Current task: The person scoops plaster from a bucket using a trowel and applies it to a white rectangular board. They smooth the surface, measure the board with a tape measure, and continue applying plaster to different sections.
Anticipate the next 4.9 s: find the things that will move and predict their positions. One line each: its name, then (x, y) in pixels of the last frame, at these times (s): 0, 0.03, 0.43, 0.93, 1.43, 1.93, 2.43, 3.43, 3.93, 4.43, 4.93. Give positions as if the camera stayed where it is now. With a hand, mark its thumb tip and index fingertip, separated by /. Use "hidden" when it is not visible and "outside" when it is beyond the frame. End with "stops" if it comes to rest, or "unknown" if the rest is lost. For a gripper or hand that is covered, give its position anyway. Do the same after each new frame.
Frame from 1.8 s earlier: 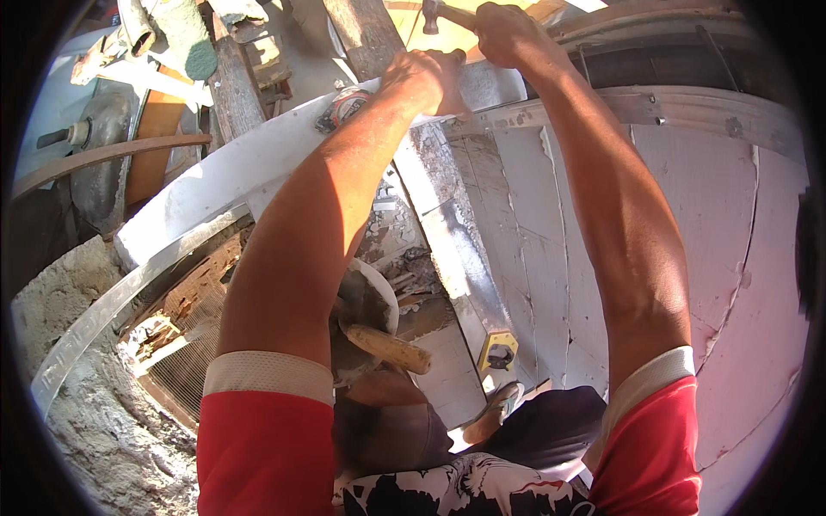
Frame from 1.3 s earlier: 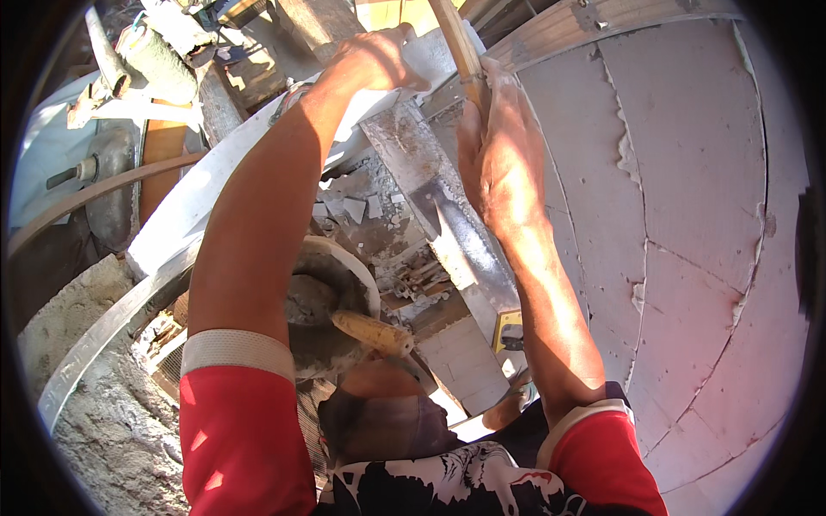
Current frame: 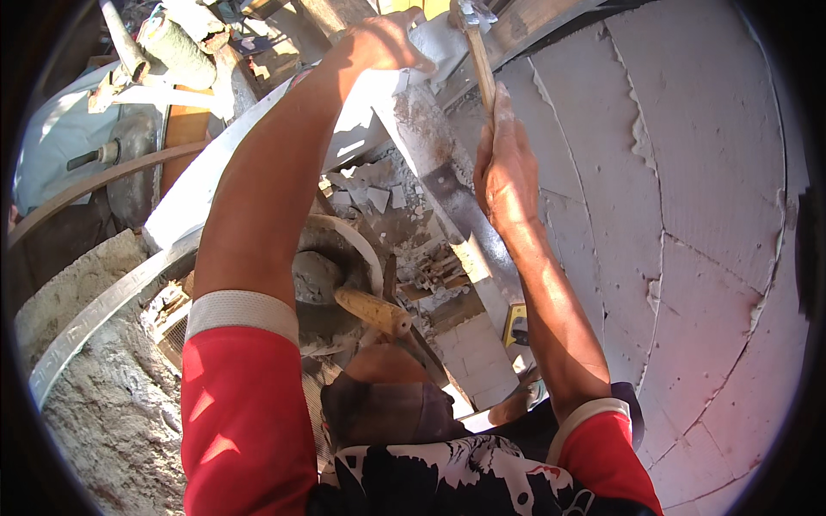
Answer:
claw hammer with wooden handle: (480, 62) (478, 63) (480, 65) (488, 91) (499, 223) (462, 198) (463, 198) (464, 300) stops
red tape measure: (305, 89) (305, 89) (305, 89) (305, 89) (305, 89) (305, 89) (290, 76) (513, 299) (507, 319) stops
white plaster bucket: (329, 277) (329, 277) (329, 277) (329, 277) (329, 277) (329, 277) (329, 277) (329, 277) (303, 299) (319, 296) (303, 293)
trowel with wooden handle: (346, 299) (346, 299) (346, 299) (346, 299) (346, 299) (346, 299) (346, 299) (346, 299) (346, 299) (357, 306) (390, 286)
left hand: (426, 68)/(416, 13) (426, 68)/(416, 14) (425, 64)/(418, 17) (425, 70)/(415, 18) outside (249, 301)/(237, 287) (325, 94)/(306, 59) (354, 348)/(354, 335) (260, 322)/(258, 306) (288, 307)/(267, 287) (285, 314)/(272, 300)
right hand: (488, 133)/(496, 105) (488, 133)/(494, 108) (506, 99)/(484, 133) (499, 169)/(516, 126) (516, 262)/(525, 237) (472, 228)/(486, 212) (464, 234)/(482, 206) (510, 287)/(515, 272) (521, 262)/(533, 252) (376, 295)/(395, 263) (461, 273)/(461, 240)

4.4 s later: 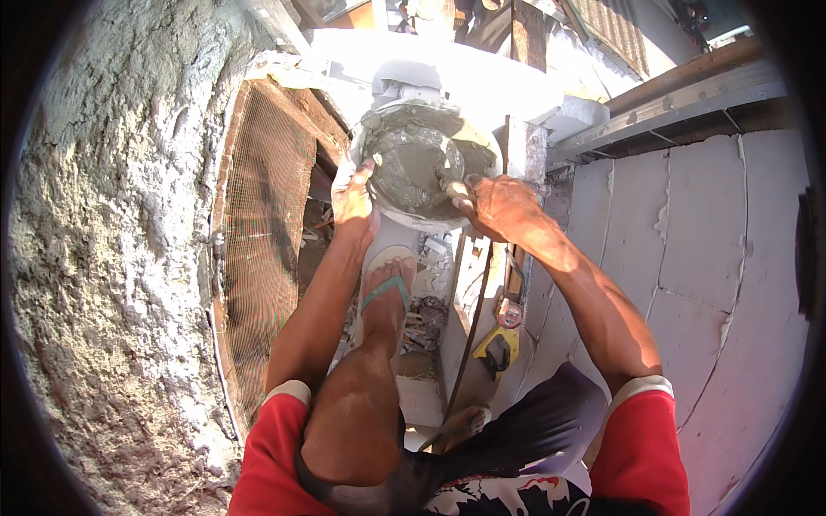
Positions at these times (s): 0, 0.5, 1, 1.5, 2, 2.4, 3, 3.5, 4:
white plaster bucket: (423, 165) (406, 159) (403, 160) (408, 160) (404, 160) (433, 179) (418, 162) (400, 162) (396, 163)
trowel with wooden handle: (452, 188) (506, 178) (514, 75) (538, 99) (547, 140) (503, 203) (537, 177) (481, 72) (509, 105)
left hand: (375, 162)/(366, 141) (349, 175)/(347, 160) (335, 175)/(346, 167) (336, 169)/(350, 163) (337, 165)/(355, 160) (389, 181)/(382, 149) (361, 175)/(361, 153) (347, 190)/(352, 175) (341, 198)/(346, 182)
right hand: (462, 199)/(481, 197) (549, 205)/(543, 204) (547, 118)/(546, 92) (546, 139)/(553, 118) (569, 172)/(554, 184) (536, 237)/(538, 218) (574, 207)/(560, 203) (504, 111)/(510, 87) (516, 125)/(523, 127)

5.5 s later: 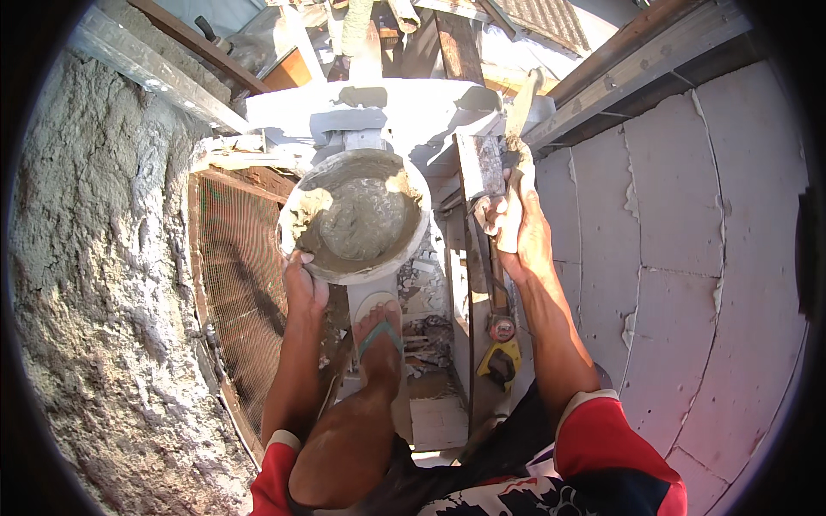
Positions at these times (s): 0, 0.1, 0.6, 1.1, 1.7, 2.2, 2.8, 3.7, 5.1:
white plaster bucket: (356, 214) (360, 214) (365, 212) (404, 222) (377, 212) (377, 212) (380, 215) (377, 214) (365, 212)
trowel with wooden handle: (515, 142) (531, 130) (526, 134) (459, 236) (490, 205) (532, 160) (531, 164) (471, 227) (384, 83)
left hand: (311, 253)/(314, 236) (308, 252)/(308, 243) (314, 249)/(311, 249) (361, 243)/(350, 212) (324, 240)/(325, 227) (316, 238)/(321, 234) (335, 244)/(324, 216) (329, 242)/(325, 221) (312, 246)/(319, 232)
right hand: (533, 186)/(511, 180) (535, 163)/(514, 155) (535, 154)/(510, 149) (482, 266)/(489, 245) (528, 232)/(511, 233) (557, 183)/(529, 180) (558, 187)/(540, 190) (509, 254)/(502, 238) (425, 120)/(411, 97)

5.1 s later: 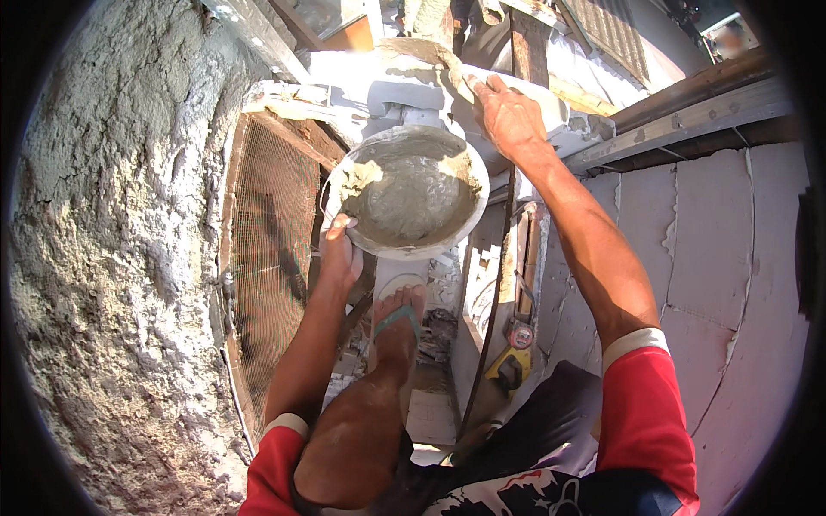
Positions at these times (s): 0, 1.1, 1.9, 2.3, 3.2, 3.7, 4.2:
white plaster bucket: (409, 191) (376, 234) (380, 234) (377, 242) (404, 224) (405, 212) (405, 212)
trowel with wooden handle: (450, 67) (512, 142) (529, 259) (417, 258) stops
left hand: (348, 214)/(357, 202) (318, 260)/(326, 253) (316, 271)/(324, 268) (326, 288)/(316, 283) (353, 241)/(347, 235) (336, 245)/(318, 234) (308, 401)/(315, 400)
right hand: (489, 112)/(479, 86) (505, 152)/(504, 156) (540, 308)/(549, 277) (430, 311)/(445, 279) (425, 341)/(454, 321) (499, 509)/(523, 480) outside/(519, 513)

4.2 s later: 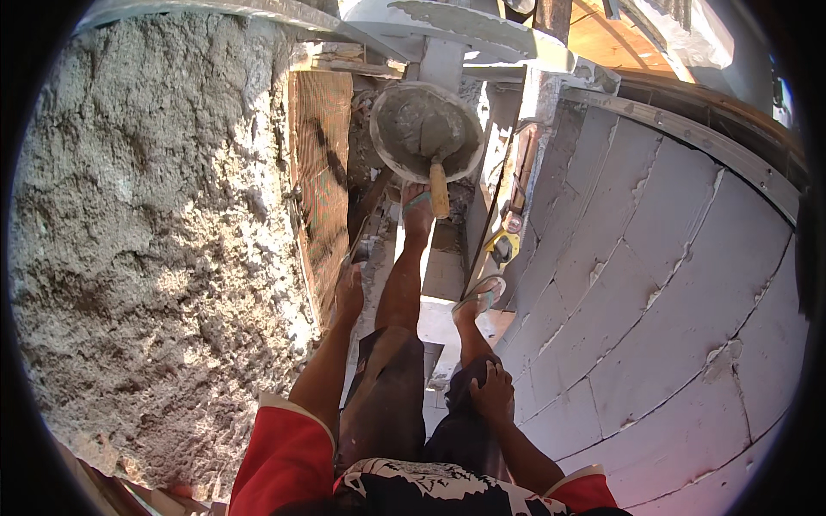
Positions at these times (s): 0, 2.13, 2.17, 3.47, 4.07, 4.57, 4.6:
white rectangular block: hidden hidden hidden (360, 314) (358, 333) (352, 382) (351, 387)
left hand: (357, 267)/(360, 265) (388, 306)/(386, 301) (387, 303)/(385, 297) (377, 345)/(344, 339) (366, 381)/(338, 369) (354, 443)/(325, 432) (354, 451)/(324, 439)
right hand: (476, 381)/(493, 362) (479, 392)/(491, 380) (479, 392)/(491, 380) (502, 384)/(508, 370) (512, 370)/(517, 356) (421, 376)/(405, 357) (413, 382)/(392, 363)

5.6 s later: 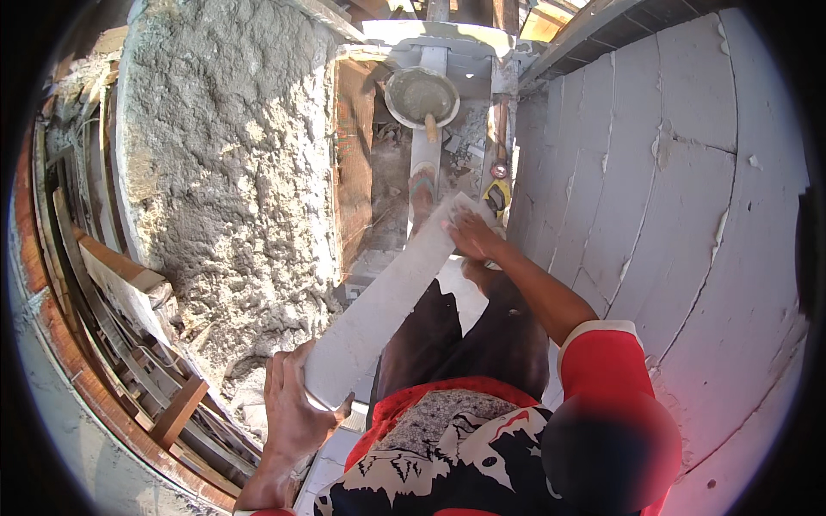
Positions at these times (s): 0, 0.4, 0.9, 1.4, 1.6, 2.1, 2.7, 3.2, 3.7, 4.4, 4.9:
white rectangular block: (392, 294) (383, 315) (393, 312) (408, 234) (413, 174) (409, 182) (386, 147) (397, 88) (410, 24) (410, 21) (430, 12)
left hand: (344, 398)/(312, 347) (331, 424)/(303, 371) (339, 424)/(321, 362) (294, 320)/(292, 240) (294, 217)/(307, 146) (344, 215)/(364, 151) (290, 210)/(286, 158) (304, 154)/(295, 113) (329, 74)/(328, 45) (332, 53)/(335, 25) (357, 17)/outside
right hand: (436, 241)/(432, 217) (465, 242)/(463, 223) (466, 272)/(457, 226) (499, 227)/(503, 187) (513, 198)/(523, 160) (494, 189)/(508, 169) (489, 149)/(486, 110) (499, 72)/(478, 42) (519, 16)/outside (516, 24)/outside (529, 26)/(525, 0)

